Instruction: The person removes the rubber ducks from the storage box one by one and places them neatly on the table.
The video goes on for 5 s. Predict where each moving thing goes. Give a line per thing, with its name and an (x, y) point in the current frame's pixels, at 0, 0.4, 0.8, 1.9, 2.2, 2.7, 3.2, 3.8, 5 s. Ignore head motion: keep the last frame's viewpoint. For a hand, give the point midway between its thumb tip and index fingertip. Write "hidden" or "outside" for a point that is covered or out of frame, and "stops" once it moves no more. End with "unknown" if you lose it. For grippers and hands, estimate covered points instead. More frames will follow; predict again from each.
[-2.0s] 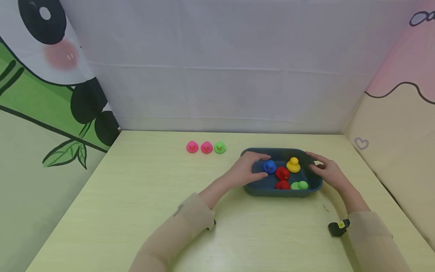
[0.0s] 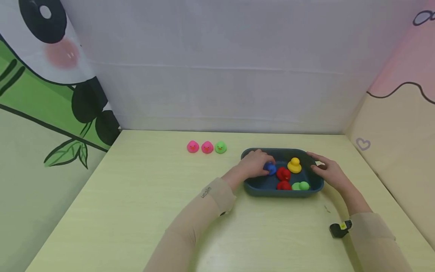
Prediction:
blue rubber duck: (271, 168) (270, 168) (269, 165) (260, 162) (253, 158) (243, 154) (232, 150) (209, 141) (175, 137)
left hand: (265, 168) (266, 168) (264, 165) (255, 160) (248, 158) (237, 154) (224, 151) (201, 144) (168, 139)

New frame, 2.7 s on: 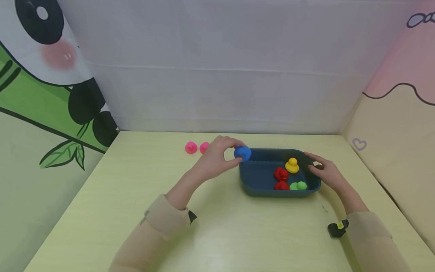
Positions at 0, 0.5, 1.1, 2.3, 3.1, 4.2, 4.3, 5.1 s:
blue rubber duck: (243, 154) (232, 150) (210, 141) (175, 137) (178, 142) stops
left hand: (237, 154) (224, 151) (201, 144) (166, 139) (170, 143) (173, 145) (172, 145) (169, 142)

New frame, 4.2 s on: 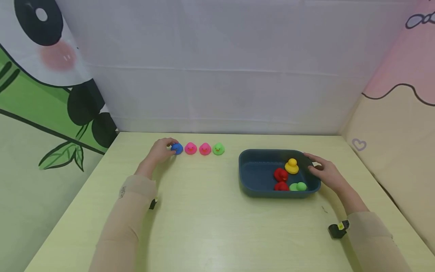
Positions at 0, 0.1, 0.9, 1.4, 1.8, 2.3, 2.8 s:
left hand: (171, 147) (171, 147) (168, 144) (170, 141) (177, 140) (184, 140) (198, 143)

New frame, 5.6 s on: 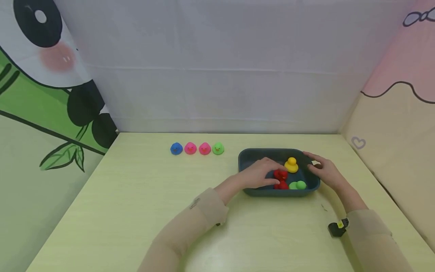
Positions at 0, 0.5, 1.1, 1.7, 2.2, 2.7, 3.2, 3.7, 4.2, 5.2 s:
red rubber duck: (281, 185) (281, 185) (281, 185) (281, 185) (279, 182) (274, 180) (267, 175) (264, 173) (256, 170) (237, 164)
left hand: (276, 177) (275, 184) (275, 186) (275, 185) (272, 181) (268, 178) (262, 173) (258, 171) (250, 169) (228, 164)

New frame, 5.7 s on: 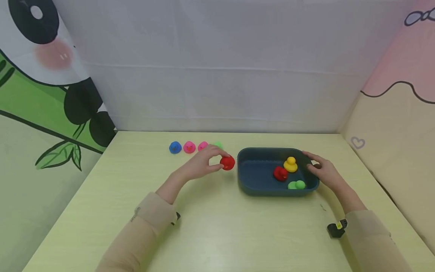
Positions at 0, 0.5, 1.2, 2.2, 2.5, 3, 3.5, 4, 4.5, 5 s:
red rubber duck: (227, 162) (221, 164) (218, 162) stops
left hand: (220, 162) (215, 162) (213, 160) (211, 157) (211, 157) (217, 154) (225, 154) (237, 155) (258, 163) (270, 166)

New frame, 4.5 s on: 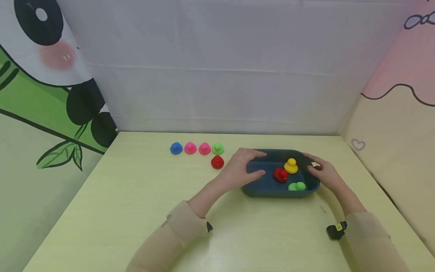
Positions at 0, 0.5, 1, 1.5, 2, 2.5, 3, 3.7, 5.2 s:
red rubber duck: (281, 175) (281, 175) (281, 175) (282, 175) (281, 176) (280, 177) (279, 177) (272, 169) (211, 149)
left hand: (258, 164) (270, 167) (276, 171) (279, 174) (277, 177) (276, 179) (276, 179) (270, 170) (207, 149)

